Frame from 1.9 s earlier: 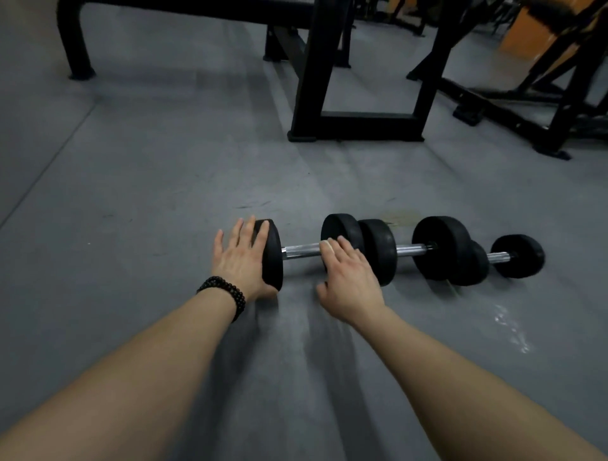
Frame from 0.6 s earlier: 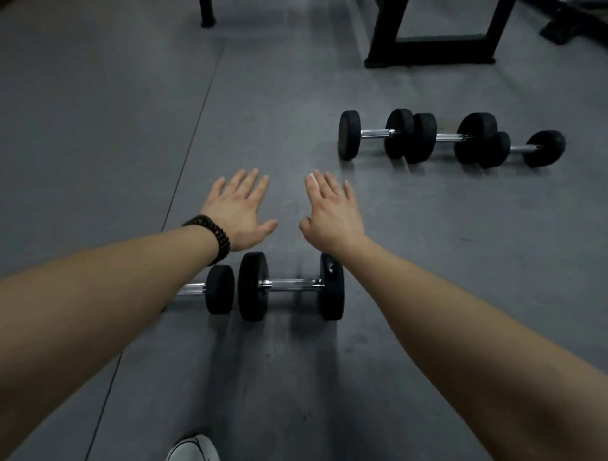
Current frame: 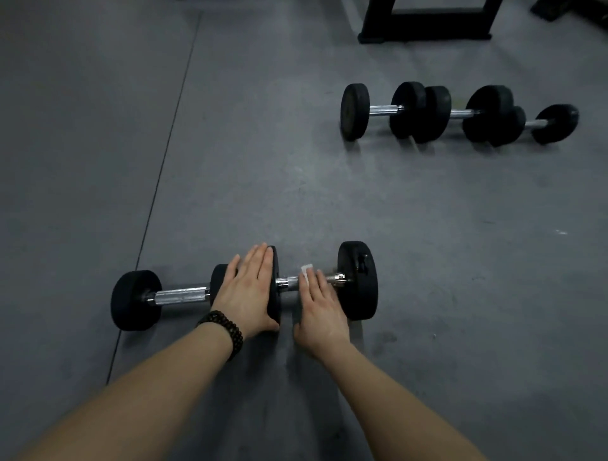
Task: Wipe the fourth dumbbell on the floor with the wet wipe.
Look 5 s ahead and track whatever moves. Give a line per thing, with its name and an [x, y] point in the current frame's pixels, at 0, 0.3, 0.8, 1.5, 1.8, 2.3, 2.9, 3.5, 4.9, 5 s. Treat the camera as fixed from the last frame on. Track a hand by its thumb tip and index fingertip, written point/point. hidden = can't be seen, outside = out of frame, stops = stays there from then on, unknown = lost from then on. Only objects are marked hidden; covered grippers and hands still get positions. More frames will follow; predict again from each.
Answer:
white wet wipe: [306, 270] [328, 265] [293, 270] [283, 270] [283, 270] [318, 271] [305, 266] [309, 269] [302, 257] [310, 255]
large black dumbbell with chrome handle: [313, 282] [302, 280] [300, 277] [303, 277] [304, 278] [305, 277] [303, 274] [304, 273] [302, 255] [302, 254]
left hand: [284, 324]/[267, 244] [279, 319]/[264, 244] [277, 311]/[265, 241] [279, 312]/[266, 240] [279, 312]/[266, 241] [280, 316]/[267, 238] [280, 313]/[267, 235] [280, 312]/[267, 233] [282, 296]/[264, 223] [282, 295]/[264, 222]
right hand: [294, 319]/[302, 269] [315, 315]/[324, 277] [284, 319]/[289, 271] [281, 317]/[282, 270] [279, 316]/[285, 269] [305, 317]/[314, 268] [290, 316]/[302, 272] [296, 313]/[301, 265] [301, 296]/[309, 247] [302, 295]/[315, 246]

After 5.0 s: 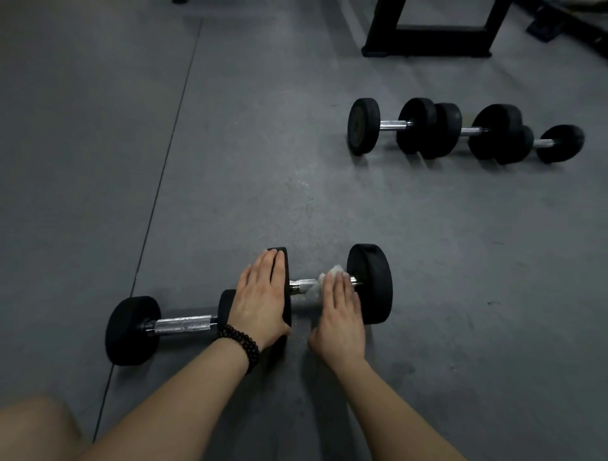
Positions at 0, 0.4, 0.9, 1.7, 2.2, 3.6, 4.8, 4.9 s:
white wet wipe: [325, 281] [319, 274] [326, 279] [311, 270] [311, 267] [311, 257] [309, 246] [320, 238]
large black dumbbell with chrome handle: [321, 284] [322, 284] [322, 284] [321, 281] [319, 264] [317, 261] [317, 247] [315, 242]
left hand: [296, 326]/[279, 247] [295, 324]/[279, 247] [296, 322]/[278, 243] [295, 321]/[276, 241] [298, 306]/[277, 233] [282, 286]/[276, 224] [289, 281]/[282, 236] [290, 268]/[278, 218]
right hand: [316, 324]/[331, 272] [293, 325]/[313, 274] [320, 320]/[330, 272] [289, 322]/[305, 271] [302, 298]/[319, 248] [304, 297]/[324, 250] [295, 284]/[304, 240] [310, 275]/[320, 235]

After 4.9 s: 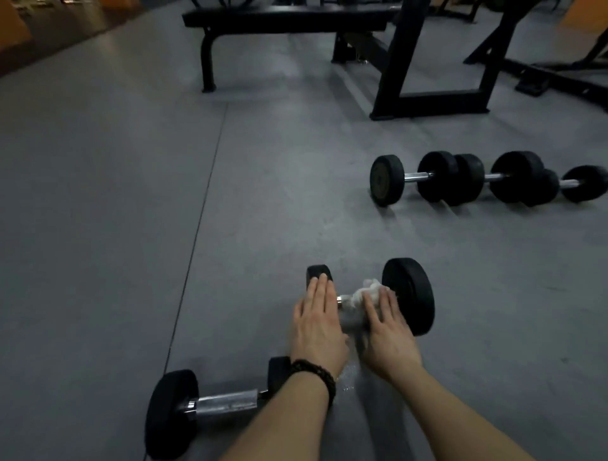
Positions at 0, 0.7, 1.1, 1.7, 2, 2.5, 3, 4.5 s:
white wet wipe: [366, 294] [365, 284] [343, 275] [348, 270] [347, 271] [353, 252] [350, 247] [346, 236]
large black dumbbell with chrome handle: [364, 299] [361, 288] [360, 283] [359, 278] [358, 274] [356, 254] [353, 249] [346, 238]
left hand: [341, 329]/[326, 276] [328, 319]/[322, 257] [325, 306]/[326, 253] [325, 298]/[321, 246] [321, 310]/[319, 261] [336, 292]/[314, 225] [333, 286]/[316, 217] [323, 255]/[312, 206]
right hand: [359, 336]/[365, 290] [345, 328]/[363, 278] [331, 326]/[341, 276] [332, 321]/[341, 274] [331, 311]/[342, 264] [329, 295]/[344, 250] [338, 287]/[358, 245] [343, 270]/[360, 231]

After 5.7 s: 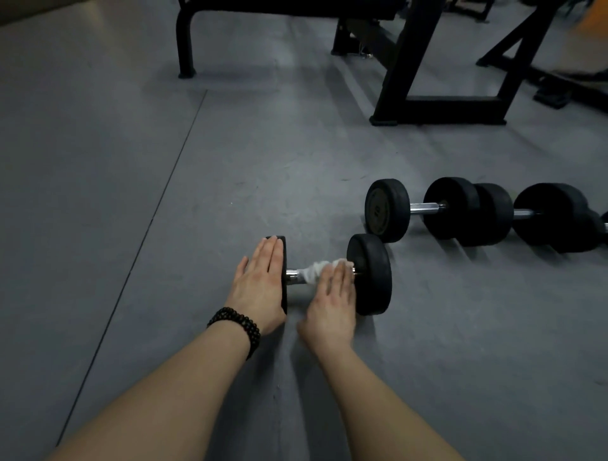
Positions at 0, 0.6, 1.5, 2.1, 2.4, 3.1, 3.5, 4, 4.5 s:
white wet wipe: [323, 271] [327, 268] [320, 272] [311, 253] [303, 240] [313, 232] [310, 221] [295, 206] [296, 205]
large black dumbbell with chrome handle: [321, 276] [320, 273] [321, 274] [320, 252] [315, 237] [314, 228] [313, 218] [309, 206] [308, 205]
left hand: [283, 304]/[276, 235] [282, 295]/[276, 233] [281, 297]/[274, 236] [287, 289]/[274, 238] [277, 265]/[272, 209] [284, 262]/[273, 191] [287, 278]/[271, 212] [281, 241]/[271, 187] [278, 239]/[271, 183]
right hand: [304, 307]/[329, 260] [301, 311]/[321, 261] [303, 310]/[315, 260] [306, 286]/[318, 234] [303, 275]/[304, 231] [311, 265]/[323, 219] [303, 253]/[315, 208] [287, 249]/[298, 207] [285, 243]/[297, 202]

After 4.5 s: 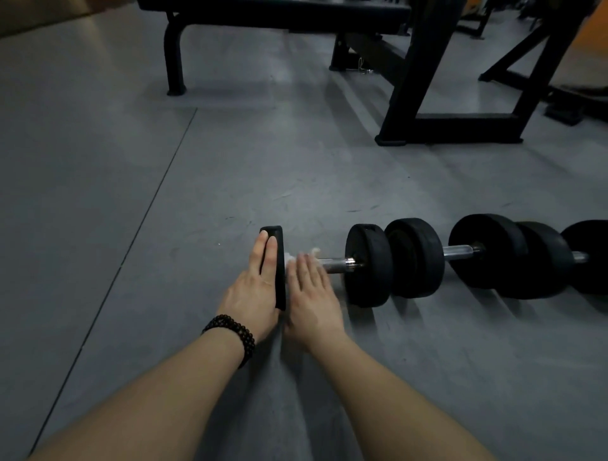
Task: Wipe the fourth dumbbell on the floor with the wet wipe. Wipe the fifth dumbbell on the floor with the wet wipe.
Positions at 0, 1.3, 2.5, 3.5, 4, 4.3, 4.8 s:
white wet wipe: [300, 257] [318, 250] [340, 259] hidden hidden hidden outside
large black dumbbell with chrome handle: [318, 266] [320, 258] [328, 261] [308, 297] stops
left hand: [278, 303]/[267, 234] [283, 301]/[271, 221] [294, 308]/[265, 224] unknown
right hand: [286, 307]/[301, 253] [319, 285]/[318, 241] [337, 317]/[347, 248] unknown

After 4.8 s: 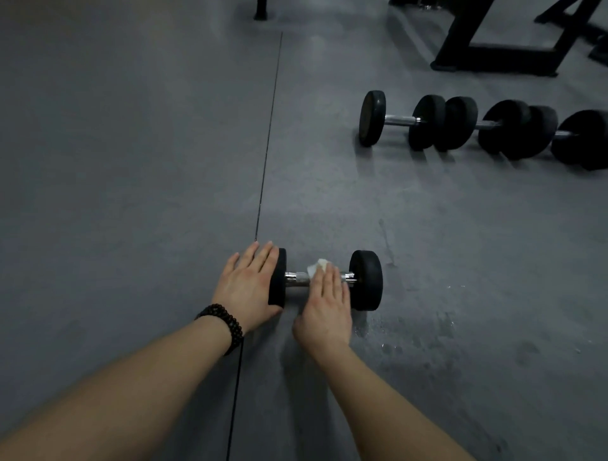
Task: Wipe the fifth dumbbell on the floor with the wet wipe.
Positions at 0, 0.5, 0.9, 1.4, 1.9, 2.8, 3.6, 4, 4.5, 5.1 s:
white wet wipe: [318, 268] [316, 268] [302, 260] [329, 259] [305, 261] [299, 259] [337, 259] [331, 249] [318, 267] [332, 231]
small black dumbbell with chrome handle: [319, 279] [319, 278] [320, 276] [319, 275] [320, 274] [319, 273] [319, 271] [319, 271] [318, 271] [319, 240]
left hand: [287, 301]/[275, 241] [288, 302]/[274, 240] [292, 298]/[273, 240] [289, 301]/[274, 235] [288, 295]/[286, 235] [286, 291]/[282, 234] [287, 297]/[284, 232] [288, 289]/[284, 231] [291, 294]/[285, 228] [295, 270]/[278, 210]
right hand: [304, 306]/[325, 260] [302, 312]/[309, 263] [300, 303]/[305, 270] [306, 311]/[327, 268] [304, 311]/[316, 268] [294, 311]/[305, 268] [313, 296]/[344, 262] [296, 306]/[320, 263] [314, 306]/[327, 262] [300, 266]/[330, 225]

